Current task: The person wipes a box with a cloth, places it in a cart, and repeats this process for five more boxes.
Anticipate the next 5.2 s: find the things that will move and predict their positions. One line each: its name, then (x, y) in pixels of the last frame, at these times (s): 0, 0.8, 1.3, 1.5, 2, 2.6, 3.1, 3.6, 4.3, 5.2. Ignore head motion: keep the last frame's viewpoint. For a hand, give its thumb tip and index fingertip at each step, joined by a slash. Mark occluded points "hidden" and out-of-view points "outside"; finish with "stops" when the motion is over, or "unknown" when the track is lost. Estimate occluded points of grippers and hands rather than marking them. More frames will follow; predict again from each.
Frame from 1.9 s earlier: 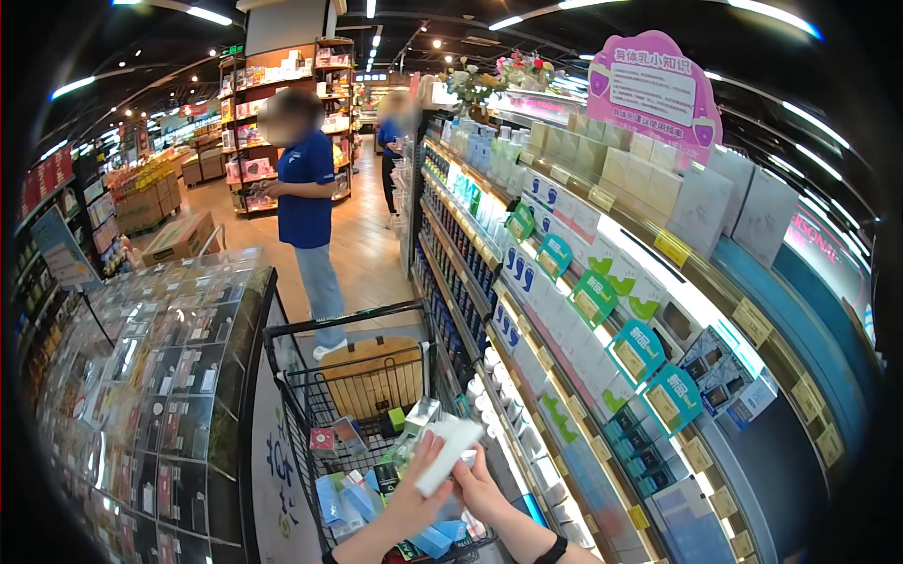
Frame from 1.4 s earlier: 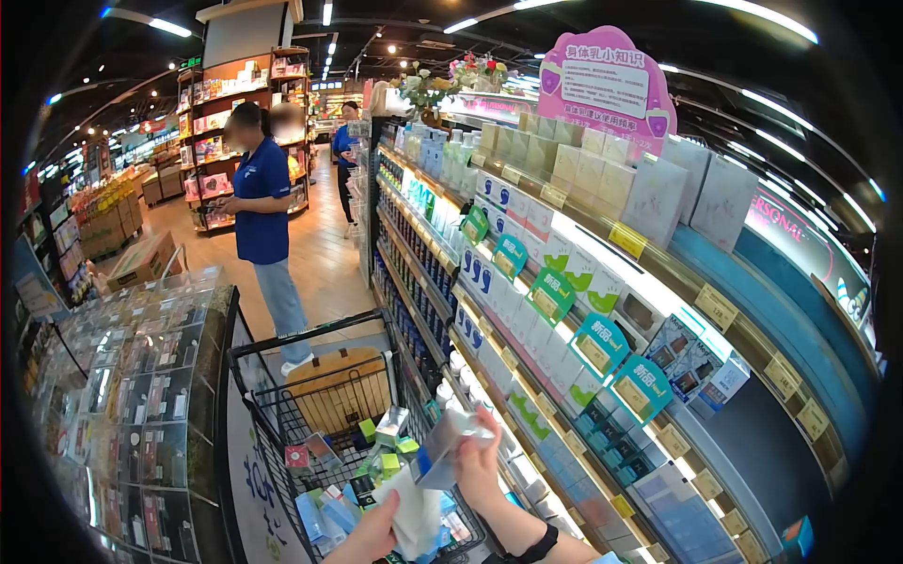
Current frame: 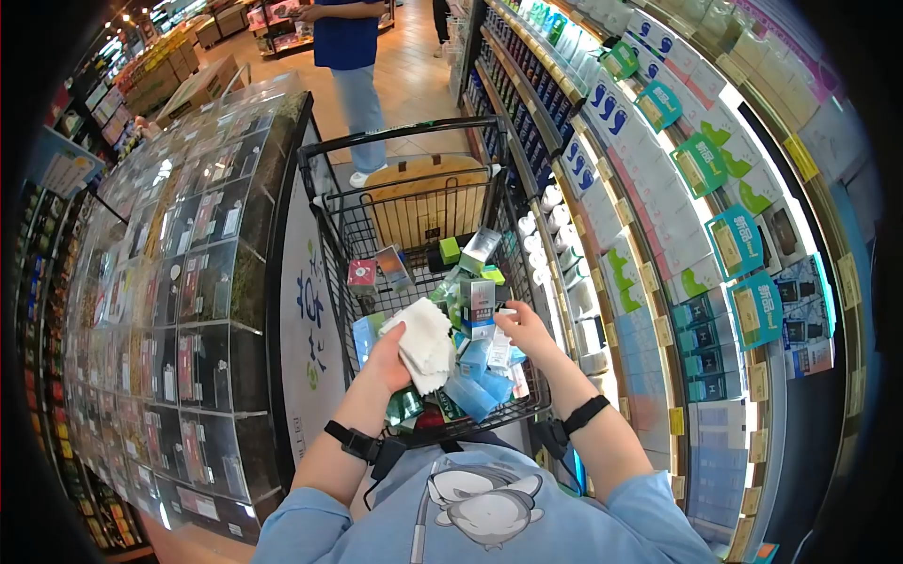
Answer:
white cloth: (422, 343) (577, 338) (602, 352) (588, 321) (575, 316) (523, 316) (498, 293) (465, 361) (410, 336) (453, 337)
silver box with blue stripe: (810, 358) (810, 358) (826, 373) (801, 396) (578, 338) (537, 334) (537, 307) (499, 319) (456, 309) (525, 285)
left hand: (404, 325)/(425, 323) (565, 313)/(575, 313) (598, 342)/(597, 327) (583, 321)/(580, 309) (563, 357)/(576, 312) (509, 364)/(523, 316) (502, 341)/(495, 310) (448, 329)/(484, 335) (412, 348)/(424, 343) (460, 359)/(463, 343)
right hand: (498, 317)/(515, 304) (808, 390)/(829, 395) (813, 388)/(836, 382) (790, 411)/(822, 403) (573, 361)/(591, 328) (512, 356)/(531, 306) (529, 340)/(552, 292) (495, 349)/(514, 295) (438, 337)/(452, 296) (550, 284)/(540, 265)

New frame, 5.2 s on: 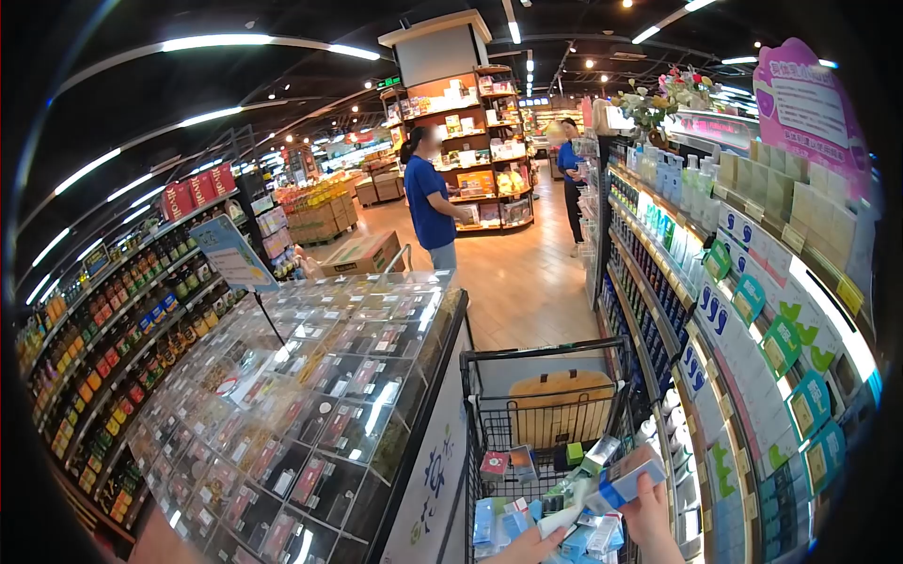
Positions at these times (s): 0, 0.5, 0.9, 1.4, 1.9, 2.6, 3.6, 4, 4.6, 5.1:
white cloth: (563, 516) (540, 545) (535, 510) (550, 511) (523, 532) (507, 512) (519, 540) (503, 532) (495, 526) (600, 519)
silver box with blue stripe: (626, 481) (574, 510) (579, 503) (608, 481) (552, 510) (542, 514) (545, 506) (540, 511) (533, 503) hidden
left hand: (564, 531)/(570, 521) (539, 511)/(560, 512) (525, 509)/(545, 510) (546, 527)/(552, 520) (522, 513)/(542, 516) (495, 504)/(513, 510) (504, 509)/(526, 511) (496, 518)/(518, 520) (494, 516)/(505, 519) (595, 509)/(600, 504)
right hand: (643, 479)/(639, 465) (573, 540)/(586, 501) (574, 528)/(597, 486) (595, 502)/(622, 475) (551, 542)/(561, 504) (530, 536)/(531, 508) (531, 529)/(534, 505) (531, 530)/(548, 507) (544, 524)/(550, 510) (762, 503)/(774, 485)

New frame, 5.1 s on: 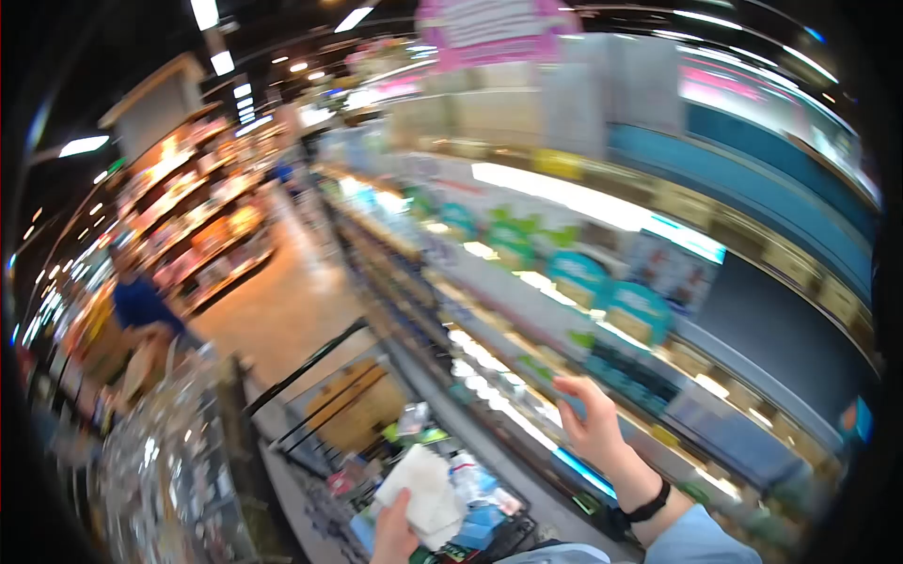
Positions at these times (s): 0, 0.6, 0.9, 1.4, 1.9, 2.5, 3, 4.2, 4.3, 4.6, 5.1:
white cloth: (422, 495) (476, 467) (470, 466) (408, 459) (352, 502) (337, 489) (398, 501) (380, 487) (386, 490) (395, 528) (395, 551)
teal men's product box: (689, 279) (691, 276) (706, 281) (525, 424) (385, 487) (383, 505) (399, 452) (411, 494) (409, 492) (399, 491) (385, 514)
left hand: (406, 491)/(413, 482) (460, 466)/(467, 461) (450, 462)/(455, 451) (409, 474)/(409, 456) (377, 525)/(350, 497) (367, 511)/(344, 482) (426, 534)/(421, 503) (385, 513)/(400, 511) (394, 516)/(412, 519) (378, 523)/(409, 521) (361, 529)/(381, 522)
right hand: (564, 405)/(562, 385) (686, 295)/(722, 266) (701, 298)/(720, 278) (540, 444)/(542, 412) (394, 505)/(387, 472) (372, 490)/(361, 472) (418, 443)/(397, 460) (415, 511)/(404, 478) (408, 505)/(402, 475) (399, 496)/(396, 465) (395, 521)/(383, 488)

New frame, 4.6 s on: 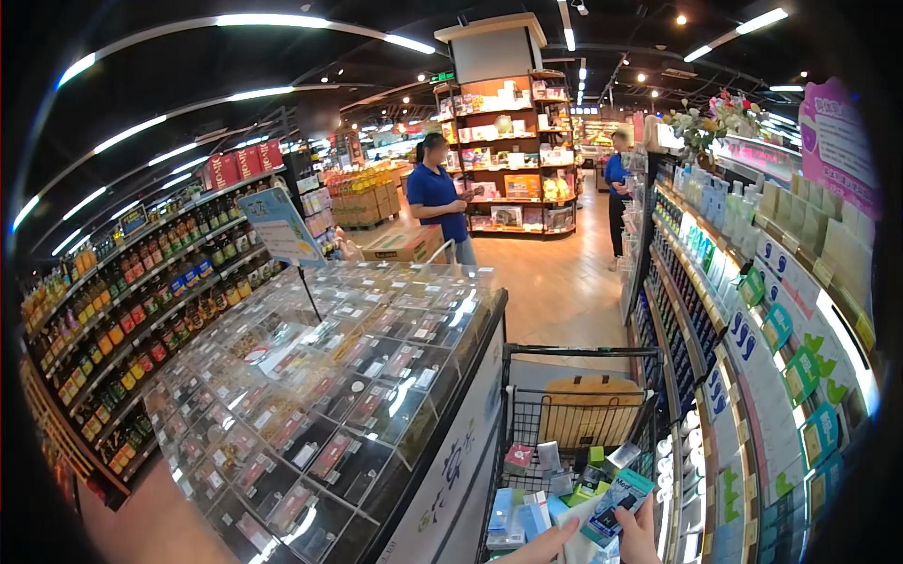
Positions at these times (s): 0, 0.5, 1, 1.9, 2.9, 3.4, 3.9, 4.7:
white cloth: (576, 530) (557, 547) (576, 531) (588, 501) (564, 519) (573, 483) (590, 509) (520, 501)
teal men's product box: (617, 506) (586, 518) (606, 518) (618, 506) (604, 510) (609, 493) (619, 477) (616, 508)
left hand: (574, 518)/(586, 533) (554, 513)/(575, 518) (574, 518)/(592, 521) (586, 520)/(589, 514) (552, 502)/(567, 504) (584, 511)/(583, 480) (580, 537)/(595, 511) (508, 483)/(524, 485)
right hand: (618, 510)/(632, 486) (588, 526)/(603, 495) (621, 521)/(618, 496) (609, 517)/(628, 489) (599, 523)/(613, 493) (597, 503)/(595, 489) (633, 475)/(612, 474) (607, 515)/(621, 511)

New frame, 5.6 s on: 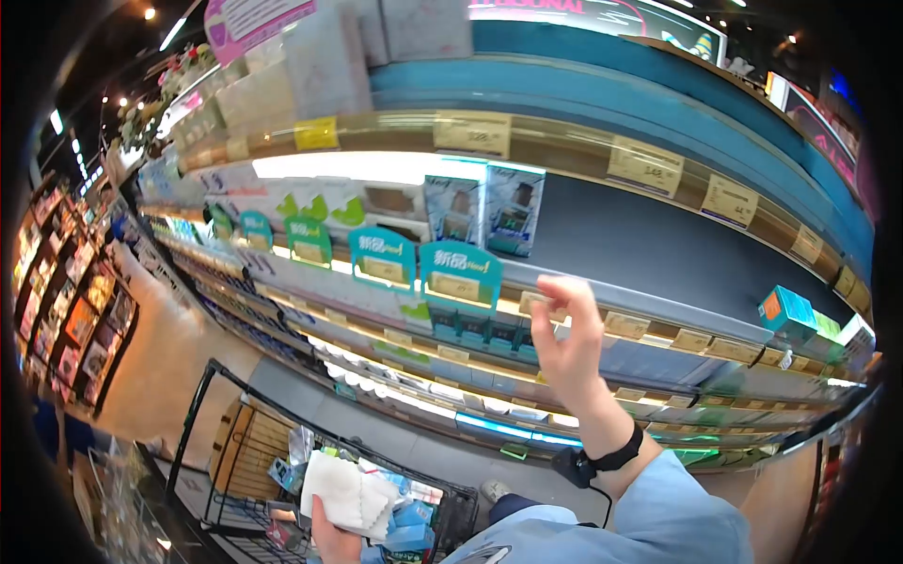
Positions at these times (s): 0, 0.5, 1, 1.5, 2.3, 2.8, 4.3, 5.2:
white cloth: (348, 495) (354, 488) (317, 503) outside outside (270, 563) (283, 547) outside
teal men's product box: (514, 211) (520, 216) (366, 488) (295, 535) (295, 527) (280, 545) hidden (304, 536)
left hand: (313, 497)/(327, 477) (325, 494)/(334, 475) (345, 536)/(306, 512) outside outside/(308, 561) outside/(294, 560) (317, 559)/(286, 537) outside/(308, 550)
right hand: (532, 308)/(540, 283) (537, 229)/(558, 203) (373, 501)/(343, 481) (306, 545)/(285, 522) (294, 532)/(288, 507) outside/(274, 540) (297, 515)/(288, 522) (315, 556)/(290, 528)

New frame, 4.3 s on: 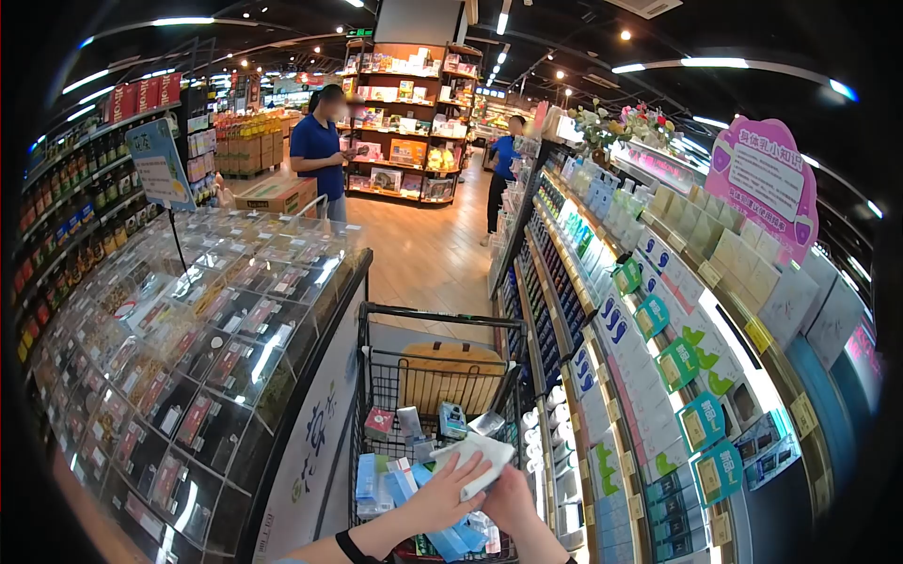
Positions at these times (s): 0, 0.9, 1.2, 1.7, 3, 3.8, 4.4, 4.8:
white cloth: (477, 462) (443, 505) (422, 451) (407, 484) (384, 467) (475, 464) (564, 462) (531, 437)
teal men's product box: hidden (473, 471) (456, 485) (452, 463) (426, 460) hidden hidden hidden
teal men's product box: (755, 440) (755, 440) (755, 440) (755, 440) (755, 440) (755, 440) (765, 452) (638, 452)
left hand: (483, 494)/(489, 463) (422, 469)/(447, 474) (409, 455)/(427, 462) (408, 481)/(415, 493) (387, 469)/(387, 477) (466, 441)/(470, 452) (556, 445)/(555, 449) (507, 460)/(514, 446)
right hand: (507, 464)/(481, 455) (467, 488)/(482, 459) (454, 495)/(463, 471) (449, 470)/(462, 453) (416, 466)/(438, 471) (736, 475)/(752, 474) (758, 464)/(777, 464) (655, 472)/(670, 447)

